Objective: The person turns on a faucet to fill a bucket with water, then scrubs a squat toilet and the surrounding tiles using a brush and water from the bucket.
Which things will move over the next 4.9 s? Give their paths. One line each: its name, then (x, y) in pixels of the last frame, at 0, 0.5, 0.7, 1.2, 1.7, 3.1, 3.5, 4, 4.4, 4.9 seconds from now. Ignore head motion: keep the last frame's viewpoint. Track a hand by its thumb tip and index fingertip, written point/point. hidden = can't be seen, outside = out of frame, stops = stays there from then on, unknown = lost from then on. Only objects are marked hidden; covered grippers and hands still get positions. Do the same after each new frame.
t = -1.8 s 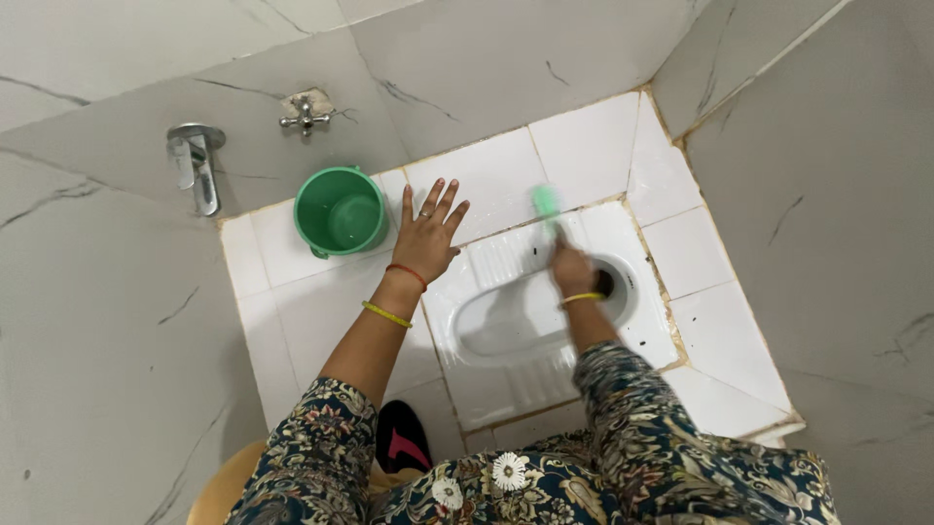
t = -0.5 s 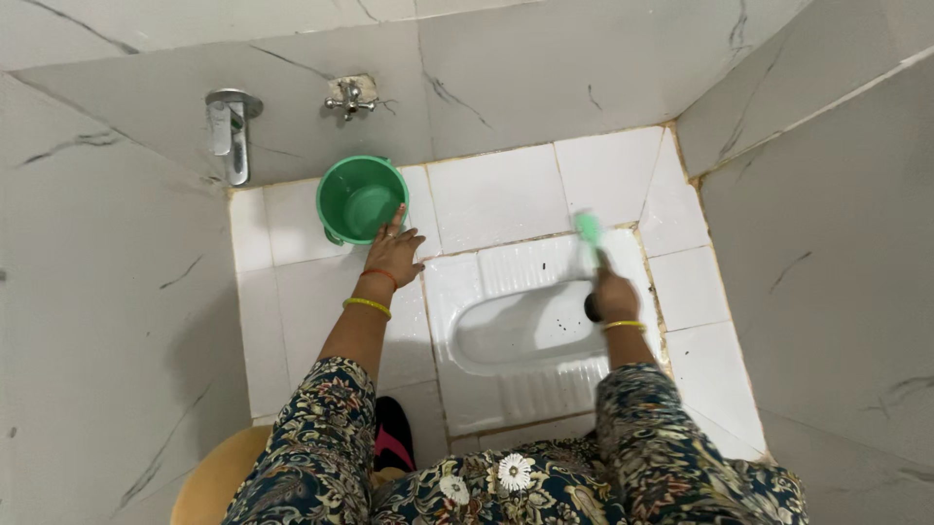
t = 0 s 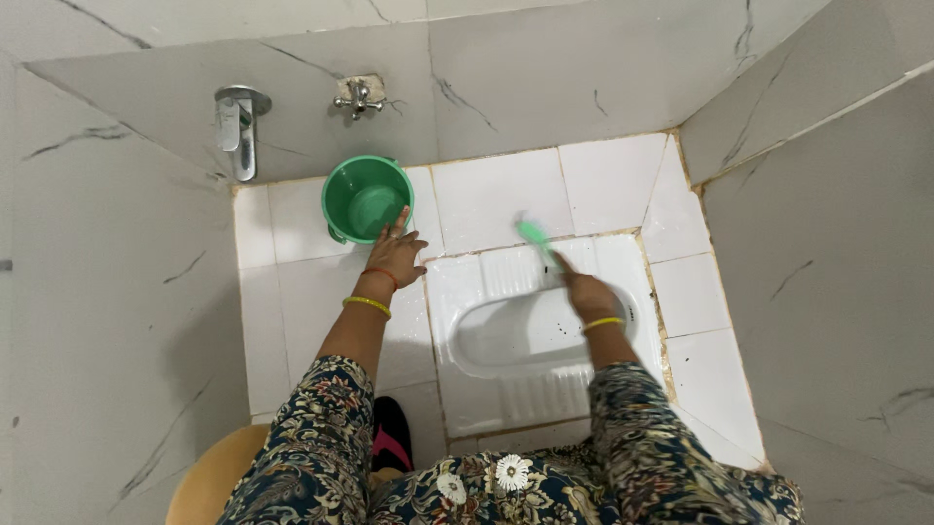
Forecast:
green plastic bucket: (368, 200) (368, 200) (368, 200) (371, 204) (367, 205) (377, 207) (465, 195) (478, 193) (492, 190) (494, 187)
green toilet brush: (541, 244) (456, 263) (517, 236) (479, 239) (649, 228) (520, 225) (619, 230) (699, 234) (543, 210) (693, 143)
left hand: (423, 272)/(424, 245) (420, 274)/(423, 245) (414, 268)/(427, 226) (400, 248)/(403, 223) (386, 250)/(400, 219) (396, 245)/(410, 230) (473, 233)/(489, 222) (490, 229)/(494, 230) (501, 232)/(505, 230) (502, 226)/(510, 225)
right hand: (568, 280)/(560, 253) (488, 288)/(478, 266) (536, 263)/(533, 250) (504, 258)/(504, 257) (636, 250)/(649, 233) (537, 251)/(533, 233) (617, 245)/(622, 236) (686, 256)/(698, 243) (563, 227)/(559, 208) (687, 167)/(700, 150)

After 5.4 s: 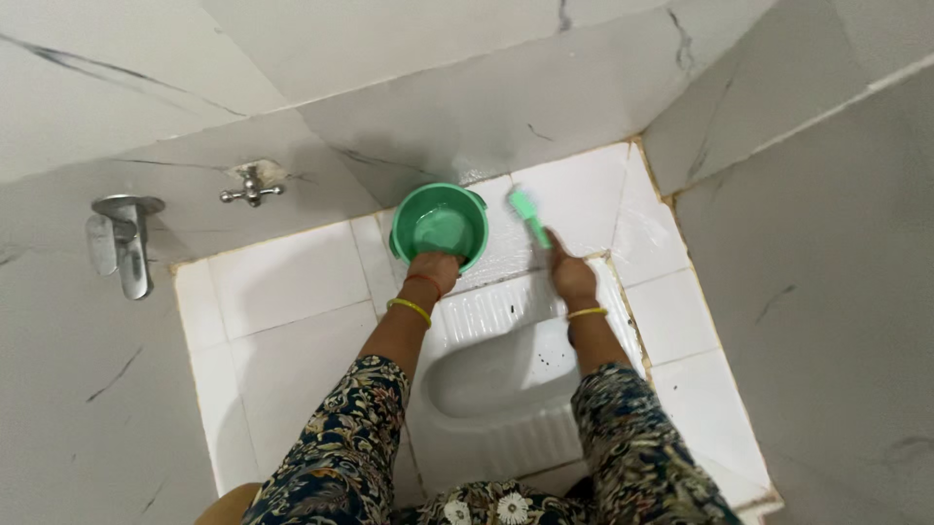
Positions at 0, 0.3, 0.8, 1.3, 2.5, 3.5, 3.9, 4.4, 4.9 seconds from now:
green plastic bucket: (439, 227) (434, 232) (426, 232) (414, 234) (400, 237) (398, 246) (396, 249) (390, 238) (380, 247)
green toilet brush: (531, 219) (666, 239) (589, 243) (532, 244) (581, 279) (496, 288) (492, 295) (501, 303) (424, 340)
left hand: (454, 267)/(458, 262) (448, 271)/(458, 265) (444, 274)/(450, 270) (432, 269)/(438, 267) (416, 275)/(417, 278) (417, 275)/(417, 277) (416, 278)/(414, 282) (407, 274)/(408, 275) (392, 276)/(395, 277)
right hand: (552, 251)/(549, 230) (661, 263)/(674, 246) (593, 284)/(596, 258) (539, 279)/(545, 257) (576, 306)/(588, 292) (501, 317)/(505, 295) (496, 323)/(508, 318) (508, 342)/(515, 340) (456, 364)/(462, 353)

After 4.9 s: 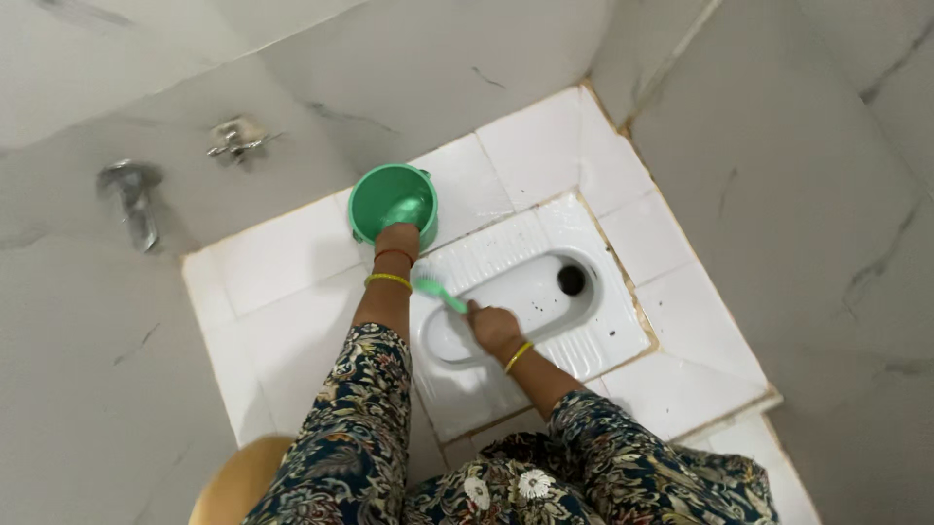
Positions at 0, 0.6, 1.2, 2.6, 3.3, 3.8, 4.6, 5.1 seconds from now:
green plastic bucket: (394, 207) (380, 199) (343, 202) (400, 283) (375, 295) (354, 268) stops
green toilet brush: (442, 295) (513, 195) (616, 209) (592, 250) (568, 260) (448, 261) (516, 200) (536, 196)
left hand: (407, 233)/(409, 238) (392, 236)/(395, 232) (358, 235)/(359, 224) (396, 315)/(397, 301) (383, 327)/(377, 309) (363, 286)/(369, 288) (378, 305)/(379, 296) (381, 304)/(380, 298)
right hand: (475, 313)/(480, 307) (522, 222)/(527, 210) (624, 228)/(631, 217) (614, 271)/(618, 255) (596, 289)/(603, 280) (470, 280)/(475, 275) (517, 228)/(527, 216) (538, 223)/(547, 205)

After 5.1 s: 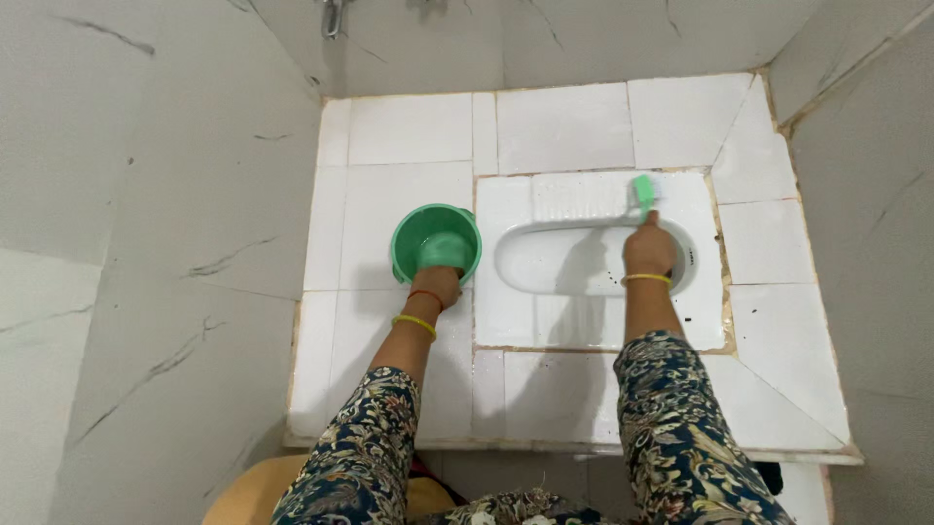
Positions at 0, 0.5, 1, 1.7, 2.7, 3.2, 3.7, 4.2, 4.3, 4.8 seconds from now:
green toilet brush: (647, 201) (505, 209) (529, 222) (504, 240) (653, 207) (548, 206) (542, 228) (647, 232) (615, 233) (642, 242)
left hand: (457, 289)/(456, 282) (461, 292)/(462, 279) (457, 281)/(466, 278) (462, 256)/(469, 226) (458, 258)/(474, 239) (453, 261)/(473, 239) stops
right hand: (644, 230)/(656, 213) (526, 235)/(522, 220) (535, 251)/(539, 238) (527, 267)/(527, 252) (642, 235)/(653, 219) (565, 235)/(566, 221) (547, 265)/(554, 246) (645, 263)/(659, 251) (608, 267)/(622, 253) (635, 282)/(646, 273)

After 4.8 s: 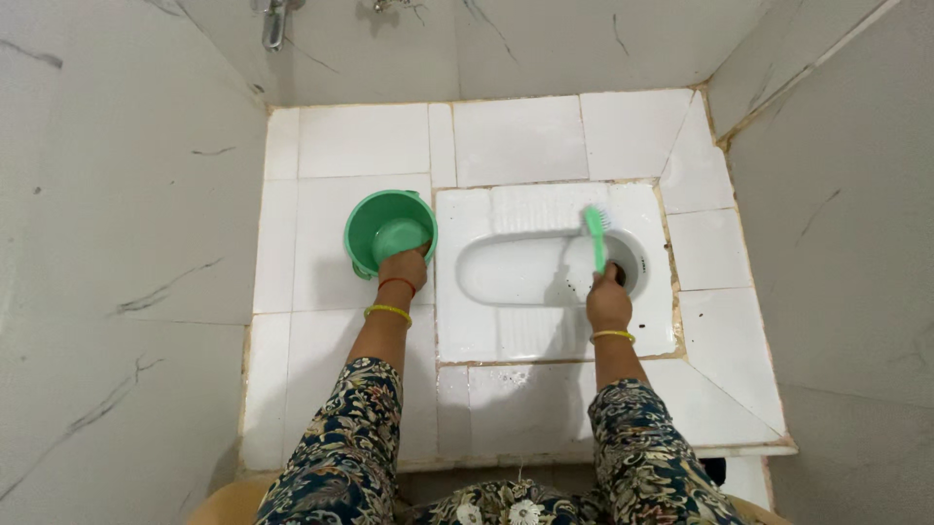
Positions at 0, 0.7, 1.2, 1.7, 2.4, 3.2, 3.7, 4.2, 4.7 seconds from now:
green plastic bucket: (391, 233) (391, 232) (387, 231) (344, 263) (359, 263) (349, 297) stops
green toilet brush: (597, 236) (545, 202) (453, 225) (474, 251) (487, 259) (481, 298) (480, 293) (495, 310) (567, 282)
left hand: (413, 263)/(433, 239) (416, 261)/(434, 238) (413, 260)/(427, 238) (373, 287)/(380, 279) (364, 288)/(369, 288) (402, 291)/(399, 280) (397, 289)/(396, 255) (401, 293)/(399, 266) (398, 292)/(400, 273)
right hand: (591, 275)/(601, 265) (550, 234)/(558, 230) (475, 253)/(478, 241) (500, 275)/(504, 265) (499, 281)/(507, 279) (494, 309)/(502, 305) (496, 307)/(503, 304) (521, 324)/(525, 314) (569, 303)/(580, 298)

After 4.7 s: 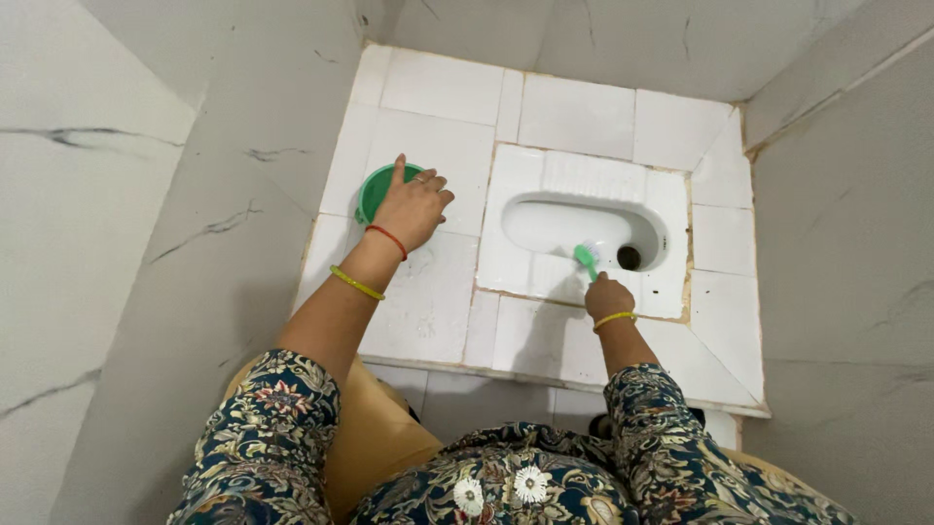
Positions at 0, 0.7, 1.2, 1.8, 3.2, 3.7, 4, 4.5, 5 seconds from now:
green toilet brush: (588, 262) (613, 281) (555, 276) (512, 285) (502, 295) (526, 300) (527, 306) (488, 311) (545, 321)
left hand: (439, 219)/(445, 201) (446, 232)/(452, 214) (442, 236)/(450, 219) (438, 244)/(447, 227) (453, 247)/(464, 230) (445, 244)/(454, 228) (443, 244)/(453, 229) (448, 245)/(457, 230) (420, 252)/(427, 237)
right hand: (586, 282)/(597, 281) (608, 301)/(617, 303) (573, 297)/(579, 299) (533, 302)/(539, 294) (521, 306)/(538, 311) (547, 311)/(567, 320) (547, 312)/(570, 314) (511, 320)/(533, 322) (566, 330)/(590, 332)

